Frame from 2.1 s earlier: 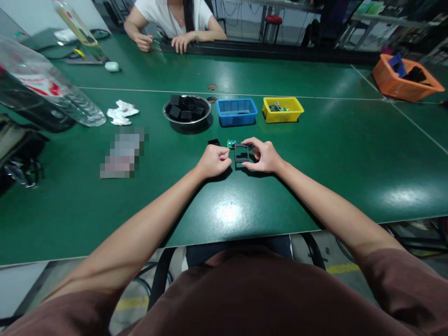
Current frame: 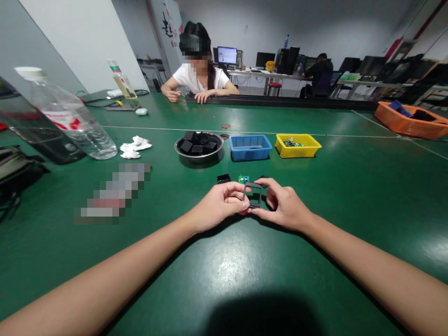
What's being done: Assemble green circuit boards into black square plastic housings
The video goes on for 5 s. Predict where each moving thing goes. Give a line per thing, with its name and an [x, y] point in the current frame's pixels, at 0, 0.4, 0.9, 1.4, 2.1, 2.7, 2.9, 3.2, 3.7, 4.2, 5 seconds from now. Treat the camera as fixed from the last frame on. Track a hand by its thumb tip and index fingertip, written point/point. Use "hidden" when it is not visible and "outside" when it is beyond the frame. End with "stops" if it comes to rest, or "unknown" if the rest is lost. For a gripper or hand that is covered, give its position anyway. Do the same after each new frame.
black rectangular plastic frame: [253, 195] [251, 197] [251, 201] [252, 206] [251, 206] [253, 204] [253, 201] [252, 200] [253, 198] [253, 196] [244, 236]
left hand: [255, 206]/[250, 195] [246, 200]/[251, 192] [252, 215]/[250, 192] [254, 219]/[252, 200] [243, 215]/[250, 198] [244, 215]/[249, 198] [247, 213]/[248, 193] [245, 212]/[248, 192] [244, 207]/[246, 186] [244, 209]/[245, 186] [244, 208]/[235, 219]
right hand: [251, 212]/[252, 186] [259, 199]/[266, 211] [260, 202]/[267, 220] [256, 221]/[252, 198] [256, 219]/[253, 199] [259, 216]/[254, 197] [260, 213]/[256, 192] [261, 214]/[257, 190] [263, 209]/[257, 188] [262, 209]/[257, 188] [260, 206]/[262, 216]

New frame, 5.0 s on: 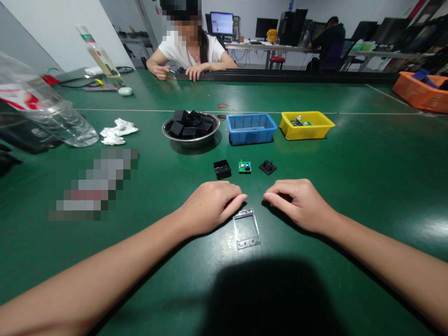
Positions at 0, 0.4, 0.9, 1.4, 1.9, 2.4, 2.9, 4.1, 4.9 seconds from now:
black rectangular plastic frame: [246, 229] [235, 254] [252, 193] stops
left hand: [246, 198]/[235, 210] [245, 199]/[236, 208] [252, 206]/[246, 193] [250, 207]/[249, 190] [246, 206]/[252, 182] stops
right hand: [264, 195]/[266, 206] [253, 270]/[241, 251] [267, 195]/[266, 198] [264, 202]/[265, 198] [265, 204]/[261, 181] [264, 204]/[264, 180] [264, 205]/[263, 180] [264, 207]/[263, 182] [263, 204]/[259, 185]

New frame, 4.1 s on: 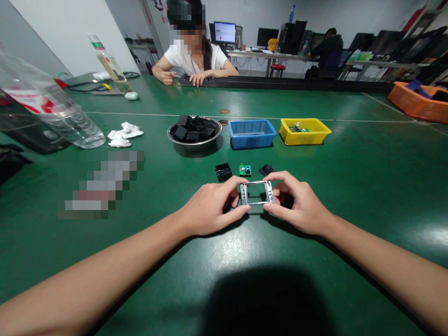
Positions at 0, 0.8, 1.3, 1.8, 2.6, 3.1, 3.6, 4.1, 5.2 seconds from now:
left hand: [248, 208]/[249, 189] [248, 207]/[250, 187] [249, 205]/[250, 186] [249, 204]/[252, 185] [248, 205]/[252, 186] [250, 206]/[248, 189] [247, 201]/[242, 204] [248, 204]/[239, 209] [247, 205]/[238, 208]
right hand: [263, 208]/[262, 185] [262, 207]/[258, 188] [262, 207]/[259, 187] [262, 208]/[261, 189] [262, 208]/[263, 189] [265, 204]/[261, 182] [266, 197]/[256, 187] [266, 196]/[266, 195] [268, 193]/[265, 183]

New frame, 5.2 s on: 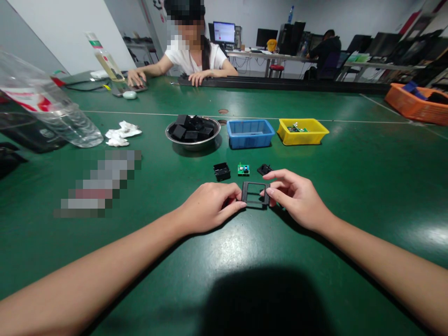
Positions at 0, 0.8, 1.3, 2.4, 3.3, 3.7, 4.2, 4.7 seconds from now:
black rectangular plastic frame: [255, 194] [255, 195] [266, 178] [299, 164] [295, 167] [295, 173] stops
left hand: [245, 204]/[236, 207] [244, 205]/[236, 209] [225, 176]/[216, 179] [223, 184]/[220, 173] [223, 185]/[221, 172] [223, 184]/[223, 164] [223, 184]/[223, 169] [220, 184]/[220, 172]
right hand: [266, 192]/[263, 182] [264, 194]/[265, 189] [272, 178]/[272, 178] [305, 161]/[305, 165] [300, 166]/[300, 166] [298, 167]/[300, 170] [275, 189]/[273, 188] [241, 173]/[239, 166]

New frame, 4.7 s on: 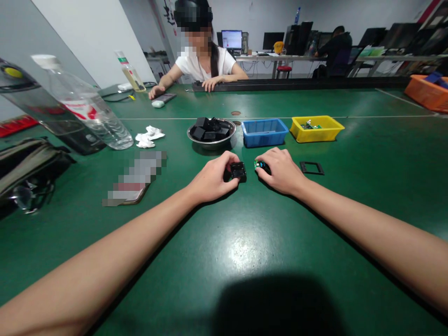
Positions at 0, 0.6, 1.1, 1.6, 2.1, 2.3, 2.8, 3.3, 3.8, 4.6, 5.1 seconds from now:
black square plastic housing: [237, 171] [238, 171] [238, 172] [238, 171] [238, 171] [238, 171] [239, 170] [236, 170] [242, 172] [249, 189] [250, 187]
small green circuit board: [260, 165] [262, 166] [263, 165] [263, 165] [263, 165] [262, 165] [262, 165] [261, 166] [267, 177] [280, 204] [282, 198]
left hand: [238, 179]/[238, 168] [238, 180]/[238, 168] [238, 180]/[238, 169] [238, 179]/[238, 168] [238, 180]/[238, 168] [238, 180]/[238, 169] [240, 180]/[239, 169] [241, 178]/[238, 165] [243, 180]/[243, 170] [250, 200]/[251, 184] [251, 192]/[251, 182]
right hand: [257, 169]/[254, 163] [259, 171]/[259, 167] [260, 169]/[260, 168] [261, 169]/[260, 167] [262, 169]/[260, 168] [264, 170]/[260, 167] [261, 170]/[259, 165] [262, 170]/[260, 167] [269, 180]/[267, 178] [282, 212]/[277, 206] [286, 200]/[281, 199]

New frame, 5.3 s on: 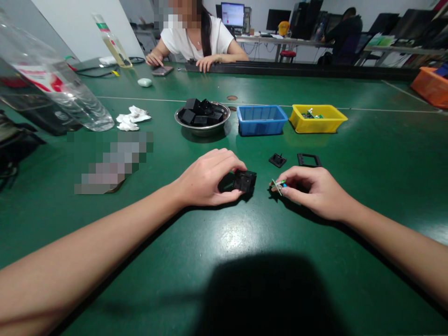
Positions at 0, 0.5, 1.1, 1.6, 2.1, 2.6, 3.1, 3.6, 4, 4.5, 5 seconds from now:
black square plastic housing: [244, 182] [243, 177] [241, 169] [250, 179] [252, 183] [252, 184] [253, 187] [253, 187] [252, 188] [257, 189] [259, 194]
small green circuit board: [277, 188] [281, 183] [282, 177] [280, 177] [286, 173] [284, 174] [278, 182] [277, 181] [276, 182] [274, 186] [268, 196]
left hand: [241, 188]/[243, 176] [239, 187]/[252, 167] [246, 182]/[239, 164] [250, 187]/[255, 173] [250, 190]/[257, 176] [250, 189]/[257, 176] [252, 194]/[257, 180] [253, 195]/[257, 180] [250, 192]/[254, 180] [252, 195]/[257, 182] [261, 204]/[264, 188]
right hand: [278, 190]/[274, 189] [280, 185]/[282, 187] [282, 177]/[284, 180] [288, 180]/[280, 172] [286, 175]/[285, 167] [283, 176]/[284, 169] [280, 181]/[279, 181] [278, 185]/[283, 177] [279, 189]/[280, 183] [286, 193]/[277, 194] [281, 208]/[269, 212]

